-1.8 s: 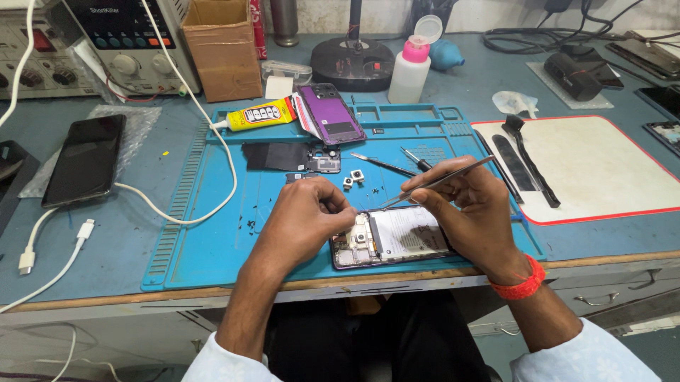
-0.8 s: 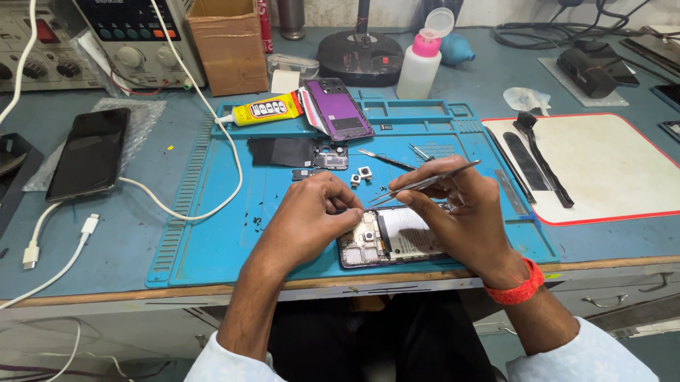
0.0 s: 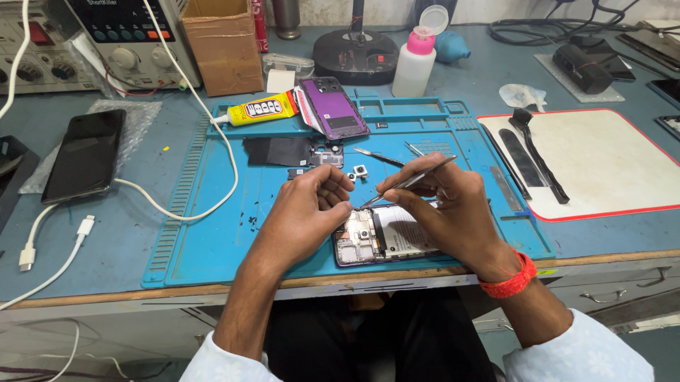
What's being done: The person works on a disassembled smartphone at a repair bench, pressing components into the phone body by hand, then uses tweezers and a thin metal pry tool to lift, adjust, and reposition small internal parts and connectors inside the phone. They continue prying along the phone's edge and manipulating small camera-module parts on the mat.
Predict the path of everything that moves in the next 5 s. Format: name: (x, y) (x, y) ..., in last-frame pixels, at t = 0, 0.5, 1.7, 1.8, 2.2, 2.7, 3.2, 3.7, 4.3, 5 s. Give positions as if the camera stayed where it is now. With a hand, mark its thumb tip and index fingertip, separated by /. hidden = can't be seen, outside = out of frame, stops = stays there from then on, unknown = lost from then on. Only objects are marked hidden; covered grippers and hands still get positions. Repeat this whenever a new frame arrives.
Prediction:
long silver metal tweezers: (408, 181) (401, 181) (403, 183) (405, 181) (410, 179) (408, 181) (409, 180) (409, 180) (410, 180) (439, 166)
right hand: (391, 196)/(401, 179) (384, 196)/(391, 180) (383, 197)/(391, 181) (386, 195)/(394, 178) (390, 195)/(398, 177) (389, 196)/(397, 179) (390, 194)/(401, 175) (391, 194)/(399, 176) (391, 195)/(399, 179) (411, 177)/(426, 159)

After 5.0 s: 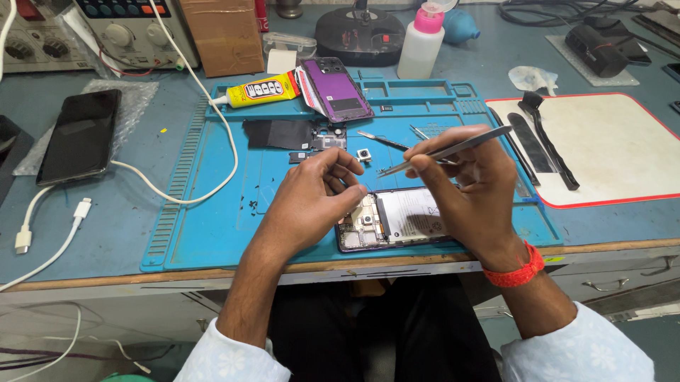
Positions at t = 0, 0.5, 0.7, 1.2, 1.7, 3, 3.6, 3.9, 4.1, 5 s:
long silver metal tweezers: (445, 151) (443, 152) (443, 152) (434, 153) (423, 158) (409, 162) (410, 162) (418, 157) (422, 153) (415, 162)
right hand: (415, 162)/(432, 143) (414, 161)/(430, 142) (414, 161)/(430, 143) (407, 164)/(420, 146) (399, 170)/(410, 151) (389, 177)/(398, 157) (390, 176)/(399, 158) (395, 171)/(406, 152) (397, 167)/(408, 150) (394, 177)/(409, 154)

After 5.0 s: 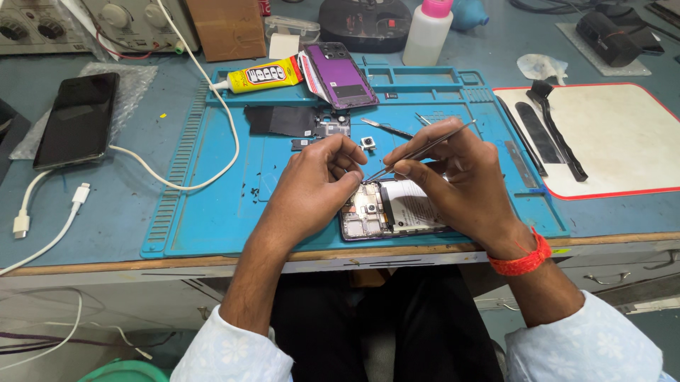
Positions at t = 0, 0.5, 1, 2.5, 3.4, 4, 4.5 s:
right hand: (398, 167)/(414, 143) (396, 166)/(409, 146) (395, 169)/(405, 152) stops

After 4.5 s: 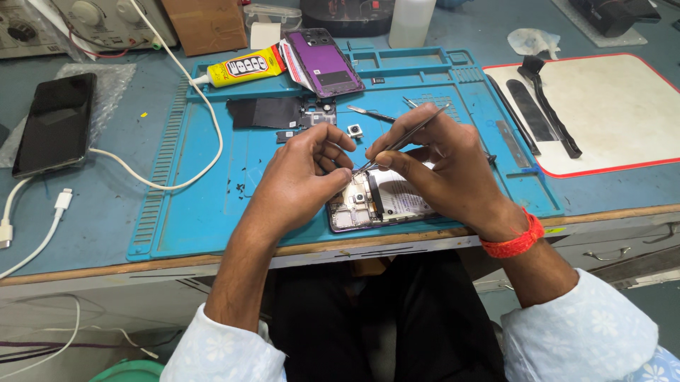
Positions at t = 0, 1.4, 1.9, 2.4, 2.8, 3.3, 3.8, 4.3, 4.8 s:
long silver metal tweezers: (399, 140) (408, 135) (409, 134) (400, 140) (397, 140) (411, 131) (396, 142) (395, 144) (403, 136)
right hand: (381, 156)/(392, 138) (385, 149)/(402, 124) (384, 149)/(401, 124) (379, 158)/(387, 140) (377, 158)/(385, 141) (385, 145)/(402, 123) (375, 157)/(386, 139) (373, 159)/(384, 141) (381, 148)/(391, 128)

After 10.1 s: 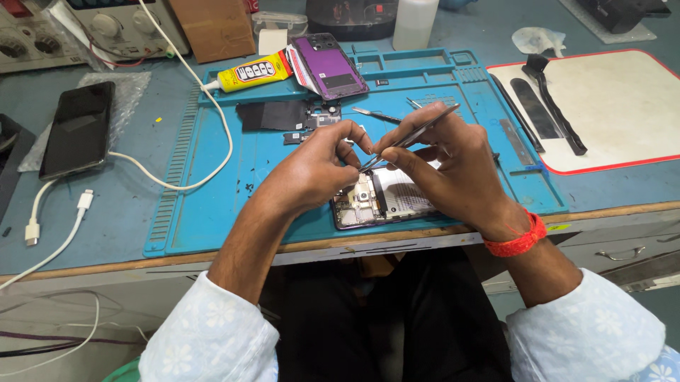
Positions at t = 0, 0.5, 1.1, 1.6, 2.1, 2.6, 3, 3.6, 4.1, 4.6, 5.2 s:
long silver metal tweezers: (409, 138) (411, 139) (411, 141) (415, 137) (415, 135) (411, 136) (418, 135) (433, 128) (442, 126) (440, 126) (433, 128)
left hand: (353, 177)/(369, 153) (355, 180)/(369, 153) (358, 175)/(369, 150) (361, 173)/(372, 148) (362, 171)/(370, 145) (355, 178)/(366, 145) (352, 176)/(366, 144) (364, 161)/(373, 139) stops
right hand: (389, 152)/(399, 131) (390, 153)/(402, 133) (390, 156)/(401, 138) (391, 153)/(406, 133) (390, 151)/(403, 132) (391, 151)/(403, 130) (396, 150)/(412, 130) (415, 148)/(416, 132) (416, 147)/(425, 132) (414, 148)/(421, 134) (406, 152)/(415, 138)

